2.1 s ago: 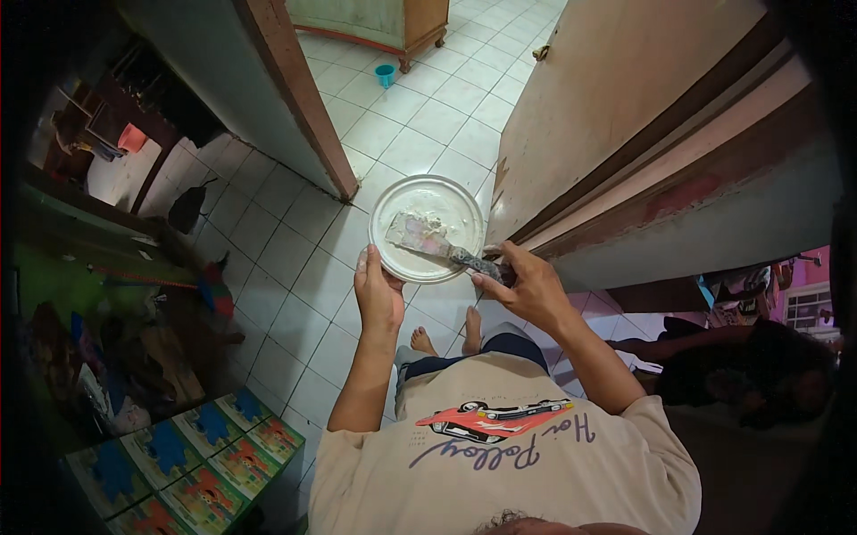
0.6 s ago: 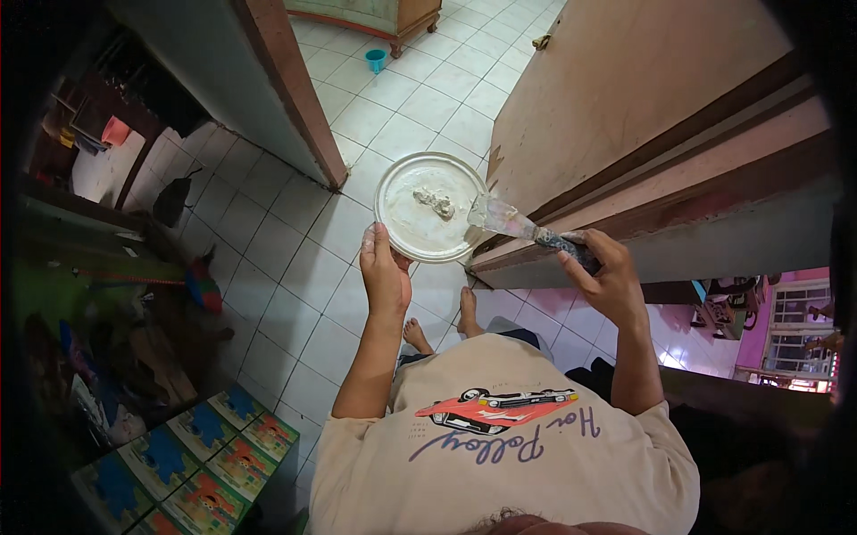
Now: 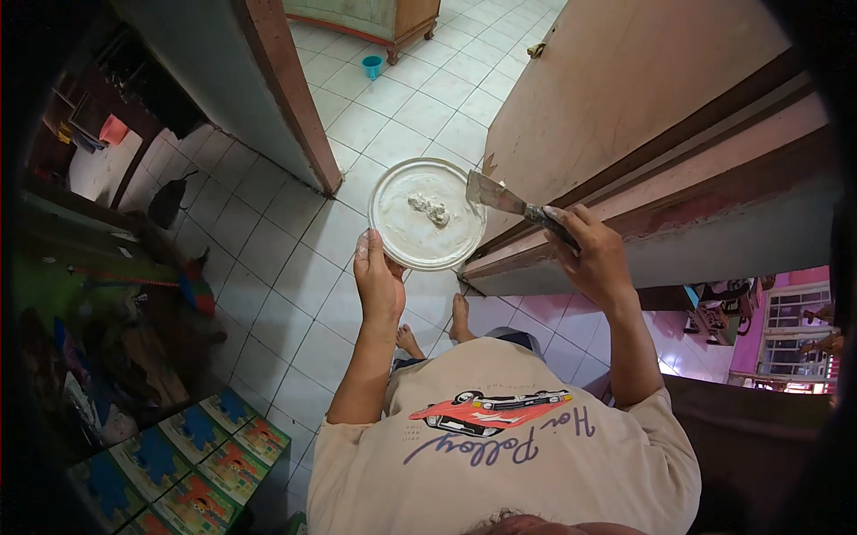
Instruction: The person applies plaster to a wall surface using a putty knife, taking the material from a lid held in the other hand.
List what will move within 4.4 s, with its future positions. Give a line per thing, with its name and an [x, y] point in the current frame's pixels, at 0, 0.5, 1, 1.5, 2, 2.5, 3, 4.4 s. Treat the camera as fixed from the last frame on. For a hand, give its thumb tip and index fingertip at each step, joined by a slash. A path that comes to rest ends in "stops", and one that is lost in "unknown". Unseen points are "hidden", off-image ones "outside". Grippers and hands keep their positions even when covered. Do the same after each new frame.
round white plastic lid with plaster: [427, 214] [431, 212] [438, 214] [462, 236] [462, 253] [467, 253] [467, 243] [468, 237]
putty knife with dark handle: [522, 209] [526, 243] [529, 235] [539, 222] [533, 217] [518, 182] [485, 198] [476, 262]
left hand: [373, 232]/[384, 223] [375, 231]/[389, 226] [378, 226]/[393, 223] [401, 227]/[417, 229] [407, 224]/[422, 230] [414, 223]/[431, 229] [414, 216]/[430, 223] [414, 213]/[431, 217]
right hand: [554, 236]/[557, 217] [559, 257]/[559, 251] [558, 255]/[558, 244] [571, 234]/[566, 222] [571, 220]/[569, 211] [531, 164]/[545, 158] [504, 197]/[516, 179] [515, 288]/[499, 271]

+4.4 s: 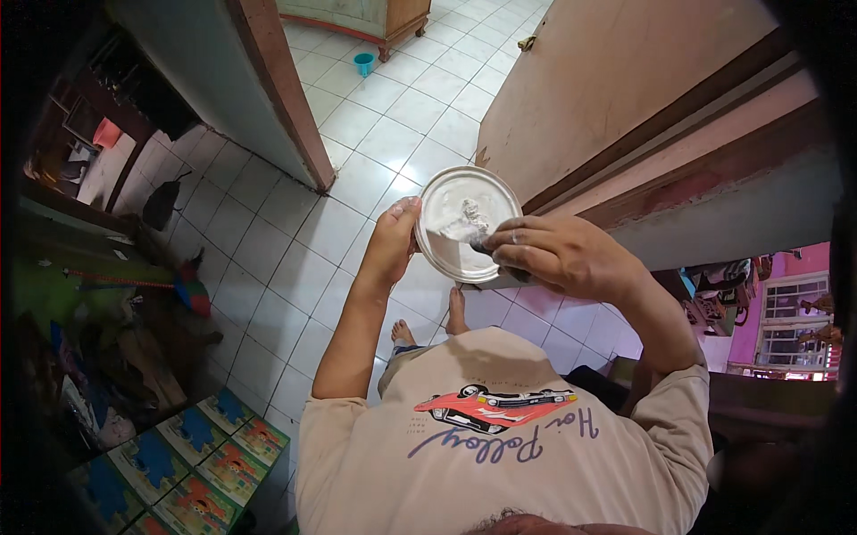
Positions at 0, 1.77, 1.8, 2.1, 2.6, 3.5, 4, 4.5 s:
round white plastic lid with plaster: [469, 222] [458, 204] [457, 200] [456, 204] [471, 210] [487, 210] stops
putty knife with dark handle: [481, 241] [511, 260] [514, 258] [535, 245] [633, 245] [724, 261] [735, 267] [728, 260]
left hand: [414, 199]/[431, 203] [393, 189]/[412, 187] [393, 189]/[412, 187] [393, 188]/[412, 186] [406, 190]/[427, 189] [432, 188]/[448, 191] stops
right hand: [519, 266]/[504, 248] [553, 276]/[538, 250] [553, 278]/[538, 251] [566, 274]/[554, 246] [645, 294]/[638, 268] [735, 301]/[725, 297] [743, 305]/[734, 300] [742, 293]/[729, 297]

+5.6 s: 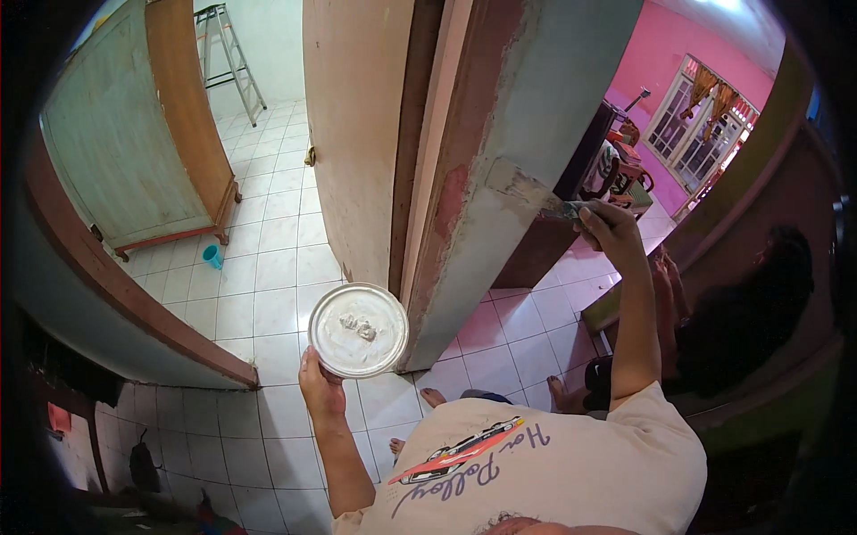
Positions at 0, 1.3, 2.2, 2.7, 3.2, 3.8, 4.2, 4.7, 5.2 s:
round white plastic lid with plaster: [358, 330] [356, 332] [357, 331] [353, 335] [357, 340] [349, 348] [353, 340] [350, 347] [367, 357]
putty knife with dark handle: [550, 203] [530, 201] [516, 232] [522, 231] [526, 238] [507, 243] [519, 279] [502, 292] [420, 331]
left hand: [308, 346]/[322, 338] [308, 347]/[321, 339] [308, 346]/[321, 338] [306, 352]/[316, 344] [309, 358]/[320, 351] [305, 373]/[312, 363] [305, 363]/[314, 354] [300, 365]/[310, 359] [320, 368]/[332, 366]
right hand: [579, 210]/[573, 216] [567, 206]/[559, 211] [548, 243]/[541, 245] [546, 242]/[540, 242] [552, 246]/[545, 250] [532, 253]/[520, 254] [541, 291]/[533, 291] [526, 303]/[516, 307] [449, 340]/[441, 347]

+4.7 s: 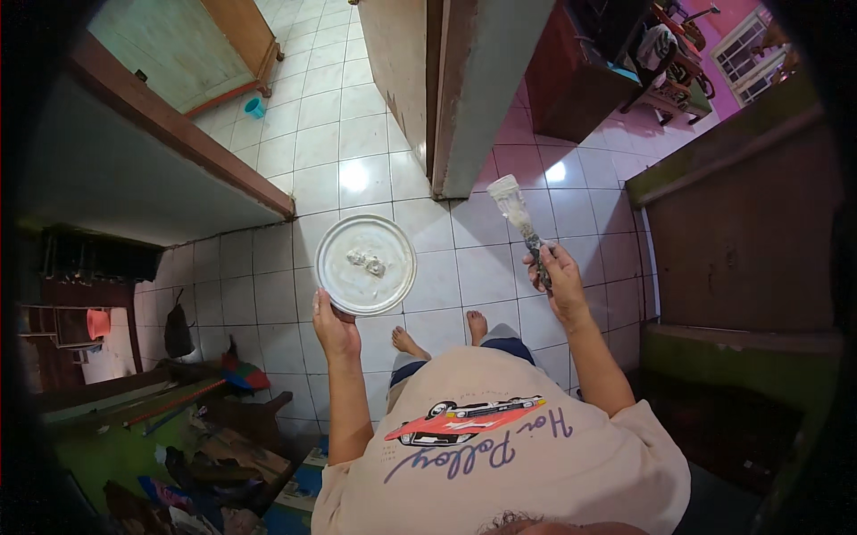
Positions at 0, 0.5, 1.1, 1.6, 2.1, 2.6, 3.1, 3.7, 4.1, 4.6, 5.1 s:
round white plastic lid with plaster: [366, 265] [383, 266] [385, 232] [388, 217] [387, 202] [391, 206] stops
putty knife with dark handle: [524, 227] [432, 258] [486, 209] [471, 205] [467, 195] [460, 183] [458, 183] [450, 190] [445, 194] [448, 197] [456, 196]
left hand: [319, 289]/[328, 279] [339, 279]/[350, 274] [351, 253]/[358, 246] [363, 234]/[368, 229] [368, 218]/[372, 211] stops
right hand: [543, 250]/[534, 247] [458, 275]/[450, 277] [500, 218]/[498, 219] [479, 214]/[478, 216] [473, 204]/[476, 200] [467, 194]/[469, 188] [466, 194]/[469, 189] [457, 200]/[460, 194] [449, 207]/[452, 198] [451, 211]/[455, 201] [462, 209]/[463, 208]

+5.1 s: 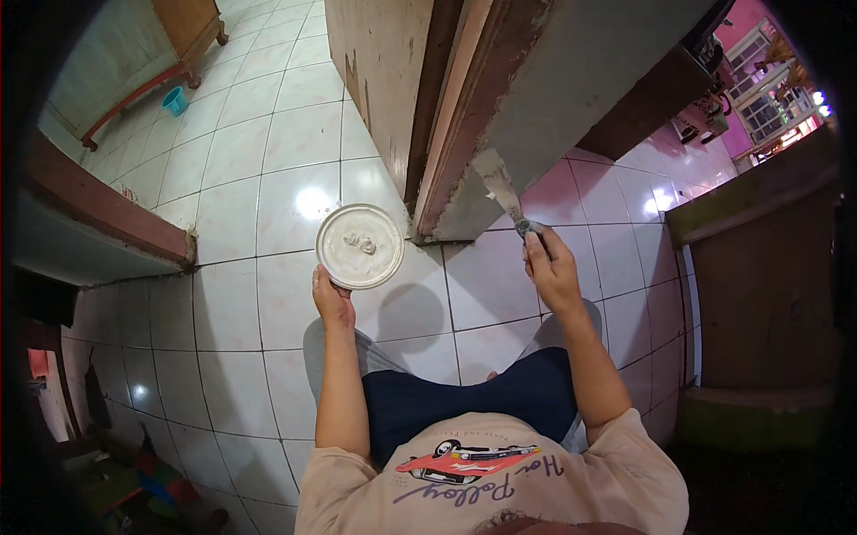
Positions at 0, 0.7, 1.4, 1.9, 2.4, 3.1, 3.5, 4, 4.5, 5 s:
putty knife with dark handle: [514, 210] [500, 184] [486, 171] [519, 212] [508, 204] [505, 218] [492, 216] [500, 212] [507, 203] [507, 203]
right hand: [530, 238]/[526, 237] [529, 197]/[512, 182] [526, 186]/[502, 172] [546, 240]/[540, 220] [523, 241]/[522, 215] [519, 254]/[527, 229] [499, 250]/[508, 233] [509, 248]/[516, 230] stops

